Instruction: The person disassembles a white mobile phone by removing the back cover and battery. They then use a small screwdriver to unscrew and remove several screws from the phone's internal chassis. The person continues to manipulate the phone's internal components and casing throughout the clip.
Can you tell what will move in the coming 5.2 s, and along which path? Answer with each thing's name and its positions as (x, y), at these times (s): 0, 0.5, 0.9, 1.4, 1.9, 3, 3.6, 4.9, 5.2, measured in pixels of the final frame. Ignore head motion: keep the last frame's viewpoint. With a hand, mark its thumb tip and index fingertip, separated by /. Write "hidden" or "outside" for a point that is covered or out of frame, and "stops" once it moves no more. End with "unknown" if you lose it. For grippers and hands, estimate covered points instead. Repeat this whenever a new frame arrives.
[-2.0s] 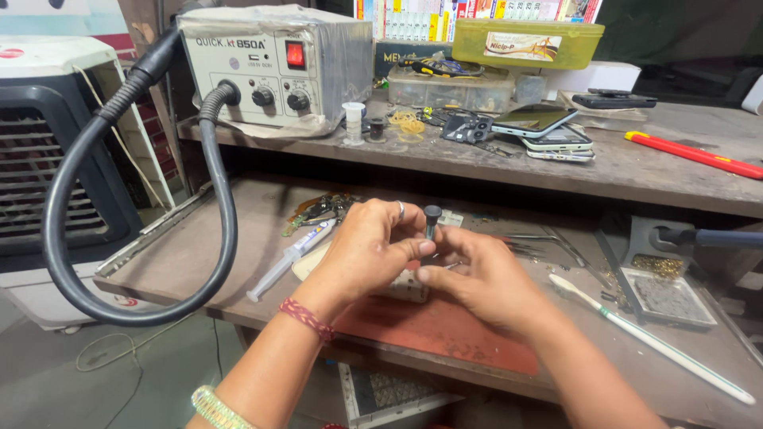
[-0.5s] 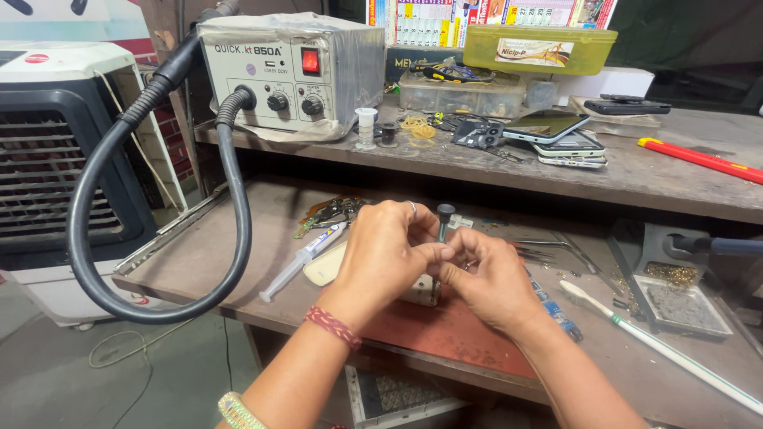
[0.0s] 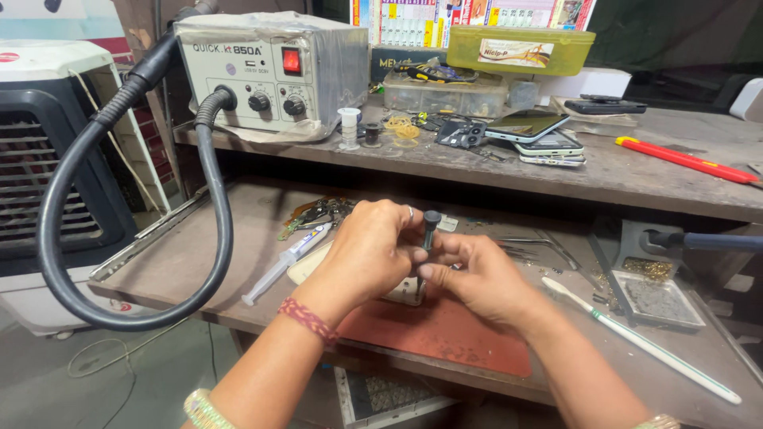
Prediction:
small black and teal screwdriver: (427, 242) (420, 239) (415, 243) (419, 238) (430, 240) (432, 246) (464, 230) (431, 243) (431, 243)
left hand: (418, 247)/(422, 224) (431, 254)/(405, 244) (418, 256)/(415, 241) (429, 255)/(405, 245) (433, 252)/(442, 236) (395, 301)/(416, 251) (400, 308)/(418, 264) (400, 304)/(405, 274) (403, 306)/(410, 266)
right hand: (420, 272)/(407, 254) (412, 268)/(430, 266) (416, 272)/(409, 262) (416, 272)/(419, 261) (418, 273)/(411, 251) (422, 272)/(420, 264) (441, 253)/(449, 237) (420, 262)/(419, 255) (417, 267)/(426, 260)

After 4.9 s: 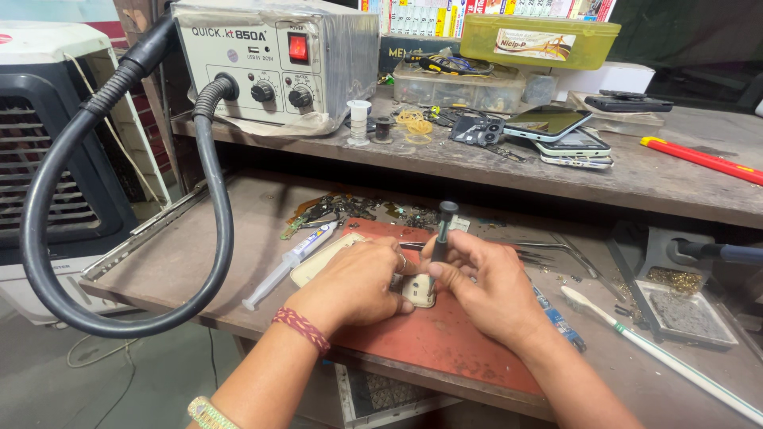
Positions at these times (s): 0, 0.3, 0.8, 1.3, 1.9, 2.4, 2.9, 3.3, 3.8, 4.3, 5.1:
small black and teal screwdriver: (440, 247) (440, 246) (449, 241) (442, 240) (440, 241) (438, 241) (456, 243) (447, 240) (460, 242) (440, 240) (435, 250)
left hand: (405, 310)/(410, 277) (408, 312)/(416, 269) (448, 259)/(433, 239) (444, 253)/(437, 229) (446, 253)/(431, 239) (442, 260)/(449, 228) (450, 252)/(454, 217) (455, 260)/(446, 205) (449, 253)/(457, 212) (447, 256)/(441, 198) (418, 284)/(414, 213)
right hand: (428, 266)/(427, 259) (424, 272)/(434, 264) (431, 276)/(456, 263) (437, 276)/(425, 259) (429, 279)/(442, 272) (429, 273)/(423, 251) (432, 277)/(421, 237) (429, 275)/(427, 259) (437, 277)/(426, 262) (419, 274)/(423, 267) (416, 280)/(448, 274)

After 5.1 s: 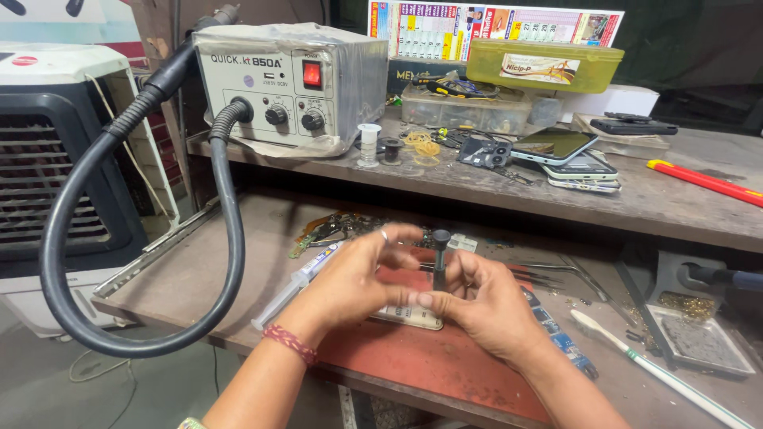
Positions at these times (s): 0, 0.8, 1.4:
small black and teal screwdriver: (439, 272) (487, 263) (467, 277)
left hand: (422, 306)/(419, 235) (410, 336)/(422, 288) (410, 332)/(418, 285)
right hand: (420, 302)/(452, 296) (448, 270)/(469, 271) (439, 292)/(449, 289)

